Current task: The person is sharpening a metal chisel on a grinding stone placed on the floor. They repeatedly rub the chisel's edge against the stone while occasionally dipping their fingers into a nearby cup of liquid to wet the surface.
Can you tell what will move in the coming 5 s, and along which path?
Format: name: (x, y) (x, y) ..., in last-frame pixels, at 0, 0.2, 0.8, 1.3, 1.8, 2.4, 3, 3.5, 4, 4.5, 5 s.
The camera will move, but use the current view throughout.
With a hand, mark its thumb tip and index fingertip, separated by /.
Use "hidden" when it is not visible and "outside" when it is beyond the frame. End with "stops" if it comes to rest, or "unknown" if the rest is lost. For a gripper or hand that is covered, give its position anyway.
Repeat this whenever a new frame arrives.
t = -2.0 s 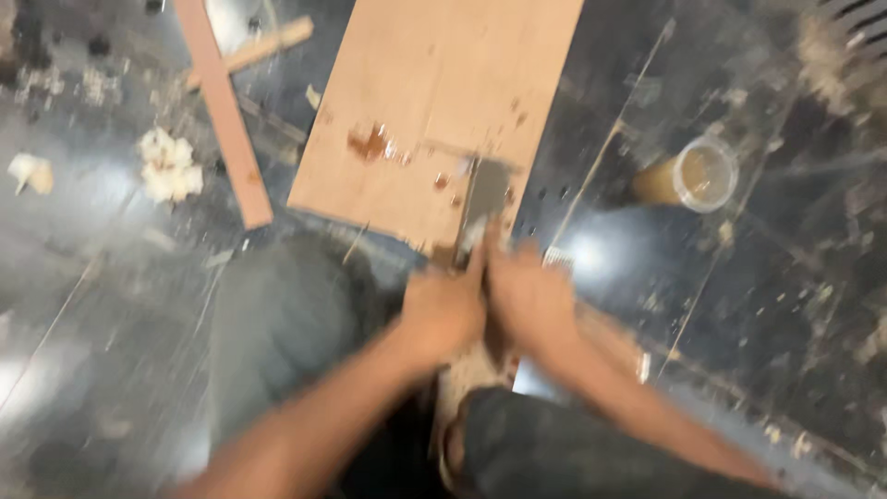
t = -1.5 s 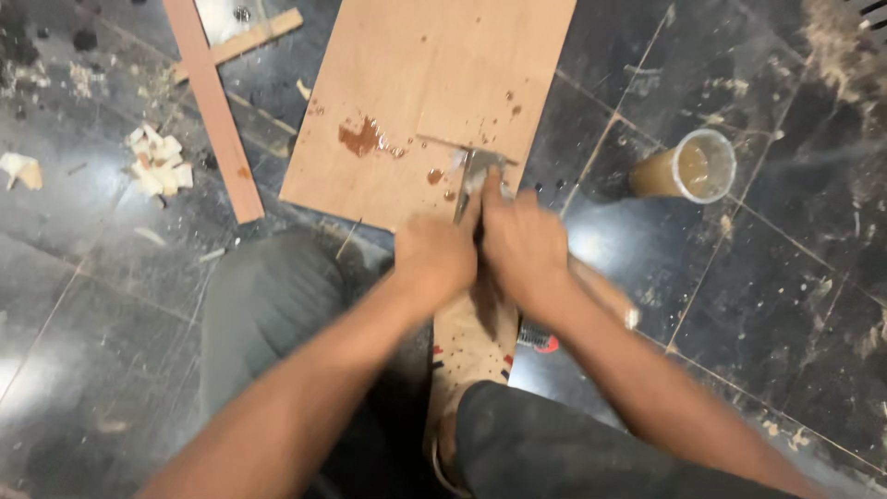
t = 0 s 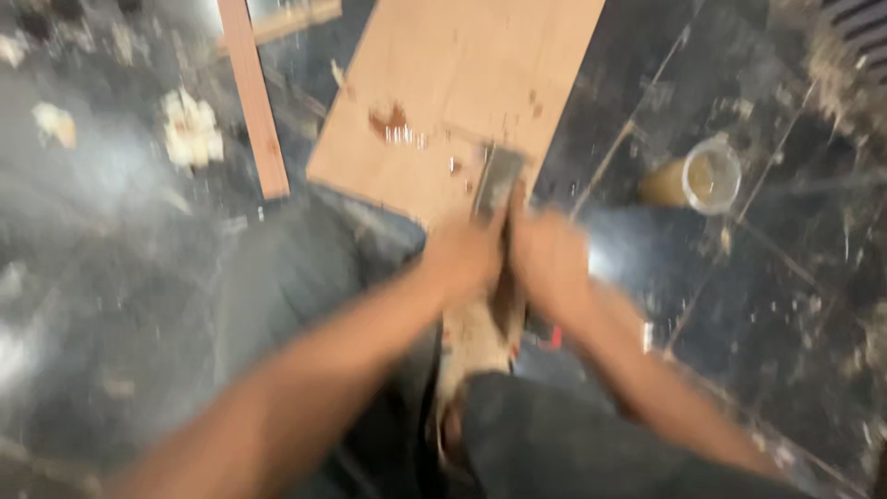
metal chisel with wooden handle: (568, 270) (569, 292) (577, 226) (564, 245) (560, 297) (566, 294) (564, 217) (570, 253) (576, 302) (571, 324) (566, 310)
left hand: (491, 252)/(503, 202) (479, 273)/(492, 214) (485, 254)/(494, 193) (477, 263)/(491, 202) (474, 278)/(486, 222) (485, 270)/(491, 231) (473, 249)/(490, 188) (481, 272)/(489, 199) (486, 275)/(494, 225) (487, 284)/(502, 219) (488, 280)/(490, 214)
right hand: (519, 245)/(524, 187) (514, 253)/(516, 195) (518, 217)/(516, 172) (517, 228)/(515, 178) (510, 254)/(510, 205) (519, 244)/(521, 194) (512, 220)/(510, 178) (511, 237)/(511, 183) (519, 246)/(515, 197) (523, 256)/(519, 207) (519, 257)/(519, 204)

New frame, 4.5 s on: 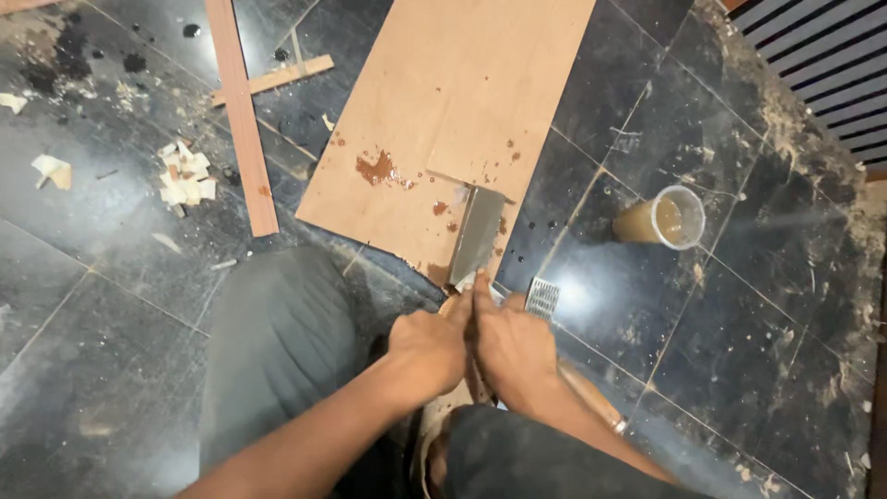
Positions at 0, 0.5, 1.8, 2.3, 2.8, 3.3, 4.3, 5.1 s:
metal chisel with wooden handle: (543, 355) (539, 341) (555, 311) (558, 315) (558, 314) (563, 303) stops
left hand: (463, 314)/(477, 251) (464, 311)/(466, 246) (453, 166)/(452, 148) (452, 169)/(452, 157) (460, 172)/(460, 168) (517, 231)/(522, 227) (519, 246)/(526, 232) (507, 248)/(521, 217)
right hand: (498, 288)/(493, 241) (494, 289)/(493, 238) (556, 256)/(517, 279) (555, 260)/(520, 290) (557, 258)/(519, 290) (569, 249)/(526, 282) (563, 255)/(526, 290) (540, 252)/(521, 285)

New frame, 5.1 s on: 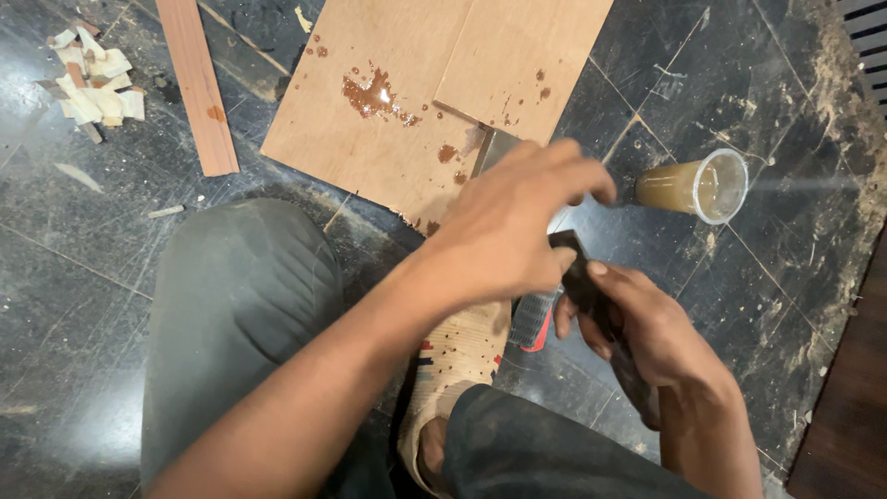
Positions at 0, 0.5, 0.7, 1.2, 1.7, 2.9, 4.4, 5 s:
metal chisel with wooden handle: (606, 322) (597, 271) (591, 276) (554, 297) (556, 315) (541, 357) (570, 271) (545, 325)
left hand: (563, 253)/(591, 216) (559, 228)/(548, 221) (551, 260)/(565, 231) (534, 298)/(556, 272) (549, 290)/(538, 277) (541, 314)/(534, 293) (559, 305)/(550, 283) (529, 329)/(542, 311)
right hand: (595, 255)/(559, 288) (581, 288)/(587, 230) (587, 287)/(586, 251) (567, 363)/(569, 294) (571, 342)/(565, 313) (568, 358)/(571, 356) (573, 338)/(580, 314) (556, 393)/(564, 359)

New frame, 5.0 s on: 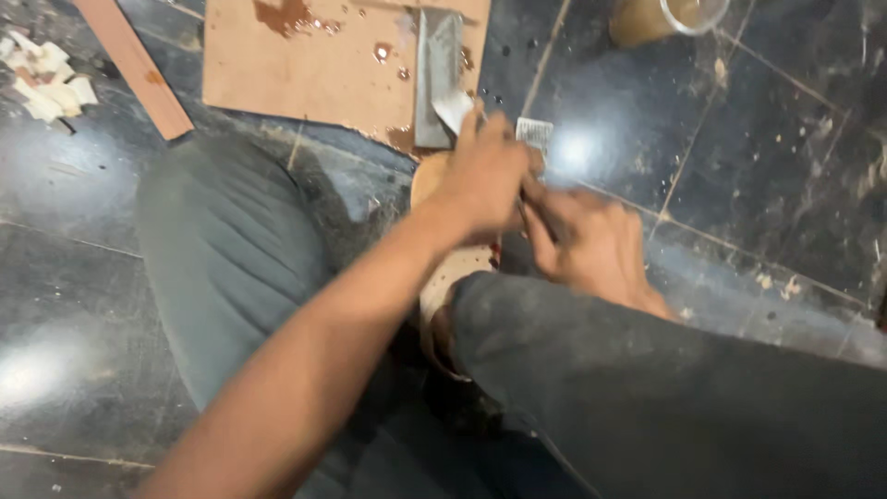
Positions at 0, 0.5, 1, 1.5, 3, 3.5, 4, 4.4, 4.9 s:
metal chisel with wooden handle: (518, 180) (525, 204) (526, 176) (527, 183) (527, 173) (533, 127) (531, 189) (518, 212) (529, 199)
left hand: (517, 200)/(525, 179) (522, 214)/(528, 200) (517, 206)/(521, 199) (521, 212)/(523, 198) (517, 181)/(520, 173) (522, 173)/(525, 163) (527, 185)/(539, 180) (518, 187)/(526, 181) (516, 177)/(518, 169)
right hand: (529, 226)/(528, 192) (528, 240)/(527, 211) (531, 234)/(528, 208) (534, 242)/(530, 212) (528, 203)/(530, 184) (535, 187)/(536, 172) (541, 214)/(539, 186) (525, 224)/(525, 193) (523, 211)/(527, 197)

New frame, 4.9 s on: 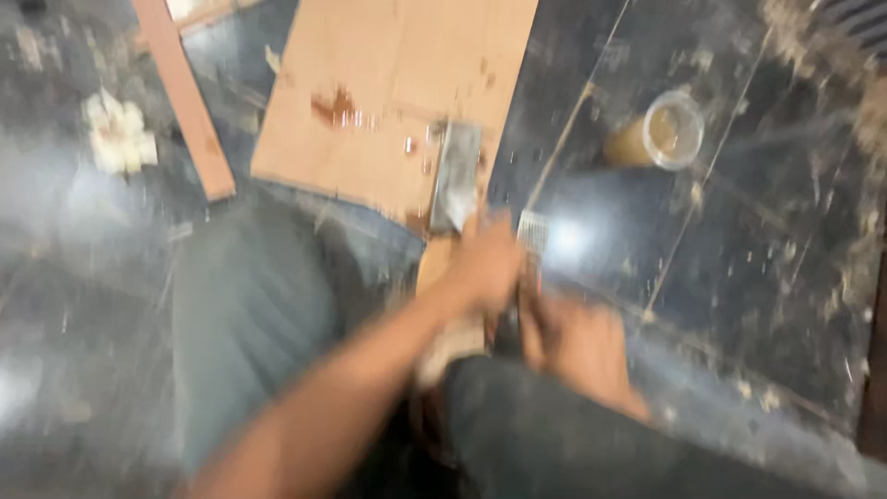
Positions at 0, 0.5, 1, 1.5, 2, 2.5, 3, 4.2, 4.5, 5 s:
metal chisel with wooden handle: (525, 279) (514, 213) (512, 302) (522, 225) (526, 190) (496, 318) (521, 272) (544, 208) (517, 293) (525, 193)
left hand: (514, 254)/(516, 246) (495, 241)/(505, 233) (497, 240)/(504, 229) (508, 222)/(515, 219) (499, 228)/(512, 223) (500, 271)/(507, 266) (513, 262)/(519, 254) (524, 236)/(534, 226) (512, 252)/(516, 239) (507, 227)/(517, 217)
right hand: (522, 292)/(526, 279) (512, 255)/(521, 257) (513, 300)/(514, 276) (516, 256)/(521, 246) (515, 243)/(522, 233) (508, 309)/(509, 288) (521, 288)/(524, 267) (541, 259)/(546, 241) (520, 299)/(522, 277) (519, 247)/(529, 227)

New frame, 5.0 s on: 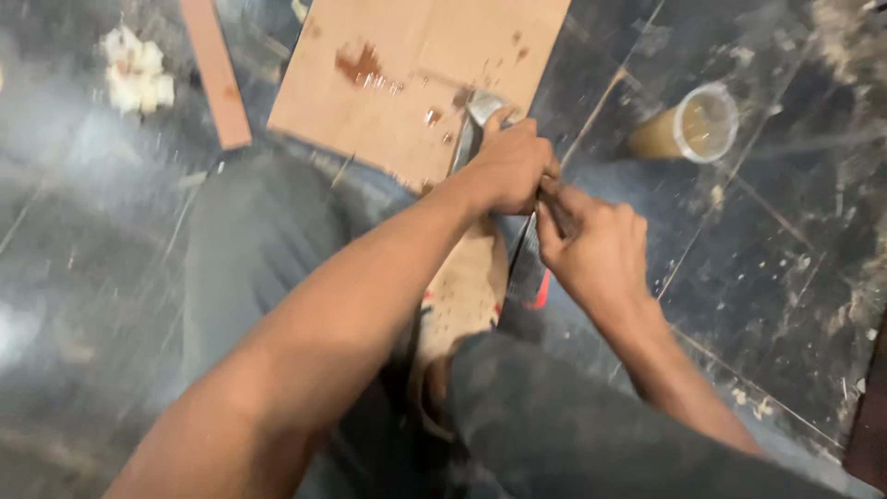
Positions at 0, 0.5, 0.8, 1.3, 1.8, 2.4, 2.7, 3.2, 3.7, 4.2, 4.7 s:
metal chisel with wooden handle: (545, 184) (529, 232) (525, 197) (520, 229) (526, 294) (572, 178) (567, 207) (582, 198) stops
left hand: (523, 218)/(534, 208) (521, 247)/(532, 245) (519, 230)/(527, 223) (515, 240)/(526, 237) (525, 257)/(538, 255) (563, 140)/(547, 146) (592, 168)/(583, 230) (609, 209)/(553, 250) (611, 209)/(557, 251) (617, 210)/(555, 251) (616, 214)/(555, 253)
right hand: (537, 237)/(547, 219) (531, 272)/(538, 259) (526, 240)/(531, 225) (524, 268)/(529, 257) (527, 275)/(524, 251) (614, 240)/(572, 239) (569, 267)/(564, 261) (654, 206)/(631, 170) (652, 192)/(647, 155) (657, 192)/(666, 144) (654, 195)/(669, 144)

